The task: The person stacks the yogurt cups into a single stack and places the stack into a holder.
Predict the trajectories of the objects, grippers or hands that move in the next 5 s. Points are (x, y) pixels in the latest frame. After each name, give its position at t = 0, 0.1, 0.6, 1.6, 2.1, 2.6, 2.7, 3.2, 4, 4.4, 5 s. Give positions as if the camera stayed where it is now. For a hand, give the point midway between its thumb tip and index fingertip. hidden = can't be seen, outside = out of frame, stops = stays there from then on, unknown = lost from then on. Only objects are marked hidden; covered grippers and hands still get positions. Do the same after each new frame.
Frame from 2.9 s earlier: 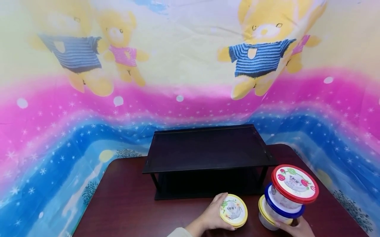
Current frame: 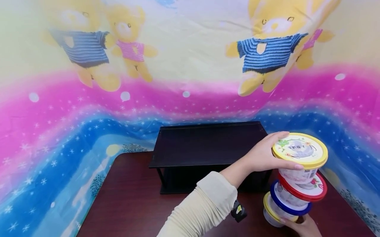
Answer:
yogurt cup with yellow lid: (299, 157) (302, 158) (311, 163) (318, 166) stops
left hand: (298, 147) (300, 148) (310, 153) (317, 156) (293, 160) (245, 166) (235, 167) (197, 171) (161, 168) (157, 166) (156, 162)

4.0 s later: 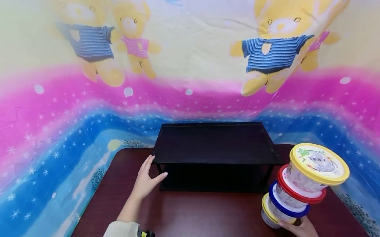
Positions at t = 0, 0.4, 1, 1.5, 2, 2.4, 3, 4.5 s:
yogurt cup with yellow lid: (316, 169) (316, 169) (316, 169) (316, 169) (316, 169) (316, 169) (310, 168) (302, 146)
stack of three yogurt cups: (290, 200) (290, 200) (290, 200) (289, 200) (289, 200) (289, 200) (287, 199) (279, 186)
left hand: (162, 165) (157, 162) (156, 158) (157, 157) stops
right hand: (287, 211) (287, 212) (288, 213) (286, 211) (286, 213) (286, 213) (284, 211) (276, 200)

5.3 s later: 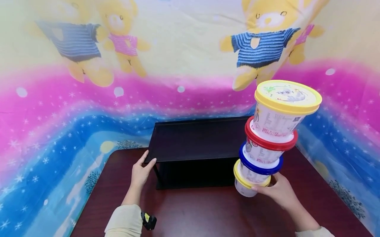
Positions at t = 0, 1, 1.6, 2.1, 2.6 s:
yogurt cup with yellow lid: (285, 107) (273, 65) (247, 57) (226, 62) (216, 64)
stack of three yogurt cups: (261, 161) (252, 127) (234, 115) (219, 114) (213, 114)
right hand: (259, 177) (249, 145) (233, 130) (220, 128) (216, 127)

